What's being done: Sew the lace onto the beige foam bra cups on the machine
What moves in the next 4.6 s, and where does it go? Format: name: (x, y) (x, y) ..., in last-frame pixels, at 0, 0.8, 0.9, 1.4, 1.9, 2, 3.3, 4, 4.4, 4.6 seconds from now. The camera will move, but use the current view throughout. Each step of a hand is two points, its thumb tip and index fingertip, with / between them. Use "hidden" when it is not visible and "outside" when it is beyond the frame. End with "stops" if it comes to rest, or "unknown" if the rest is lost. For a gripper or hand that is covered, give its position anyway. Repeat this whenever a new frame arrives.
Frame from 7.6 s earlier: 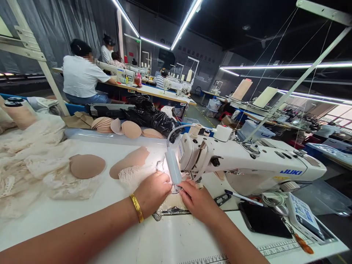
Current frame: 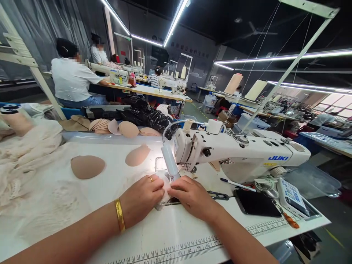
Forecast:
beige foam bra cup: (164, 189) (166, 189) (167, 189) hidden hidden hidden outside (139, 258) (147, 246) (145, 237)
cream lace piece: (161, 183) (162, 184) (163, 187) (163, 180) (165, 182) (164, 182) (125, 246) (139, 240) (144, 232) (145, 222)
left hand: (154, 192)/(156, 201) (163, 189)/(163, 197) (164, 187)/(163, 194) (165, 180)/(165, 183) (161, 179)/(168, 182) (161, 178)/(167, 181) (135, 242)/(150, 206) (143, 213)/(152, 203) (152, 208)/(157, 205) (154, 200)/(156, 203)
right hand: (178, 191)/(168, 195) (180, 191)/(171, 193) (179, 190)/(171, 191) (179, 187)/(172, 186) (180, 188)/(173, 187) (180, 187)/(173, 186) (163, 227)/(163, 195) (155, 233)/(171, 197) (160, 226)/(174, 195) (156, 245)/(171, 195)

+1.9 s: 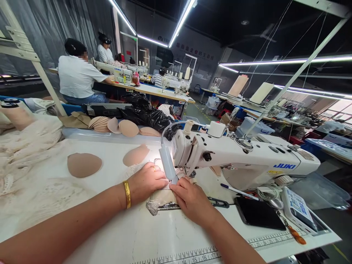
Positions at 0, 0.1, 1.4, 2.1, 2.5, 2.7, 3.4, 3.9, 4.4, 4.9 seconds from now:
beige foam bra cup: hidden hidden (132, 259) (144, 242) (150, 236) (146, 230) (167, 205) (171, 202) (170, 199) (167, 191)
cream lace piece: (162, 185) (162, 185) (113, 256) (129, 249) (135, 241) (137, 229) (164, 233) (170, 229) (168, 227) (164, 215)
left hand: (158, 182)/(166, 185) (158, 180)/(165, 183) (122, 256)/(143, 212) (133, 221)/(146, 209) (145, 216)/(151, 211) (147, 207)/(150, 209) (155, 223)/(156, 220) (157, 221)/(166, 219) (148, 214)/(159, 215) (141, 196)/(149, 199)
right hand: (178, 191)/(170, 190) (178, 191)/(170, 189) (155, 238)/(159, 200) (147, 243)/(167, 202) (153, 236)/(171, 199) (148, 257)/(168, 200) (182, 194)/(171, 200) (181, 190)/(170, 194) (183, 190)/(171, 190) (184, 191)/(174, 196)

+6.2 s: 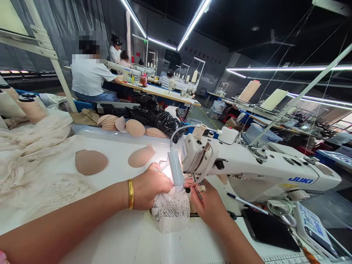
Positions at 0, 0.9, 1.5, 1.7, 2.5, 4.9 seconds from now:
black thread snips: (231, 215) (231, 215) (231, 215) (217, 220) (164, 242) (197, 238)
cream lace piece: (171, 207) (160, 214) (167, 206) (171, 213) (155, 241) (173, 255)
left hand: (151, 197)/(159, 199) (166, 196)/(148, 204) (155, 201)/(148, 207) (157, 206)/(151, 210) (160, 211)/(155, 212) unknown
right hand: (194, 188)/(186, 186) (177, 223)/(168, 229) (215, 220)/(207, 211) (226, 212)/(219, 212) (167, 226)/(167, 212) (173, 213)/(173, 223)

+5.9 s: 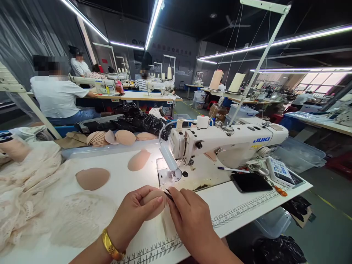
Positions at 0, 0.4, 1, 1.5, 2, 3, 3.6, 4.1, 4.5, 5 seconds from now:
black thread snips: (169, 196) (171, 197) (191, 200) (208, 190) stops
beige foam bra cup: (155, 203) (155, 203) (148, 197) (154, 200) (163, 201) (165, 203) (148, 198) (151, 200) (151, 201) (161, 220)
cream lace piece: (167, 222) (168, 222) (172, 213) (171, 219) (175, 226) (179, 217) (167, 215) (174, 217) (173, 222) (174, 227)
left hand: (167, 196)/(165, 198) (167, 198)/(166, 200) (161, 192)/(160, 197) (161, 198)/(160, 206) (156, 208)/(170, 218) (156, 215)/(170, 223) (159, 191)/(153, 196) (156, 187)/(148, 193) (157, 189)/(148, 194) (158, 196)/(155, 202)
right hand: (174, 197)/(169, 190) (174, 199)/(167, 194) (187, 198)/(193, 203) (172, 203)/(171, 200) (173, 209)/(171, 214) (195, 181)/(194, 189) (177, 202)/(179, 190) (182, 193)/(178, 189) (171, 193)/(172, 198) (176, 187)/(179, 195)

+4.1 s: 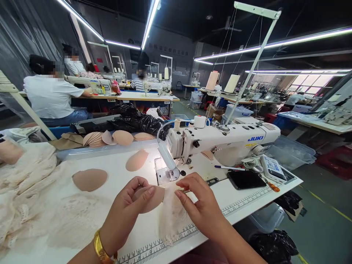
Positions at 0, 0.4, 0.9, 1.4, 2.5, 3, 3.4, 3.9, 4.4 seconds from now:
beige foam bra cup: (150, 199) (151, 199) (161, 217) (164, 231) (155, 237) (149, 225) (146, 230) (151, 230) (152, 245)
cream lace piece: (173, 214) (172, 219) (173, 223) (171, 205) (172, 210) (171, 210) (166, 220) (170, 222) (176, 219)
left hand: (155, 185)/(147, 192) (156, 187)/(147, 193) (157, 194)/(154, 201) (167, 202)/(165, 206) (166, 197)/(170, 206) (157, 192)/(160, 198) (156, 188)/(162, 190) (156, 193)/(165, 191) (163, 198)/(168, 208)
right hand: (181, 190)/(177, 187) (170, 191)/(171, 196) (175, 185)/(178, 193) (175, 194)/(175, 203) (174, 219)/(176, 222) (183, 241)/(183, 244) (164, 211)/(167, 208) (163, 200)/(168, 207) (185, 184)/(186, 197)

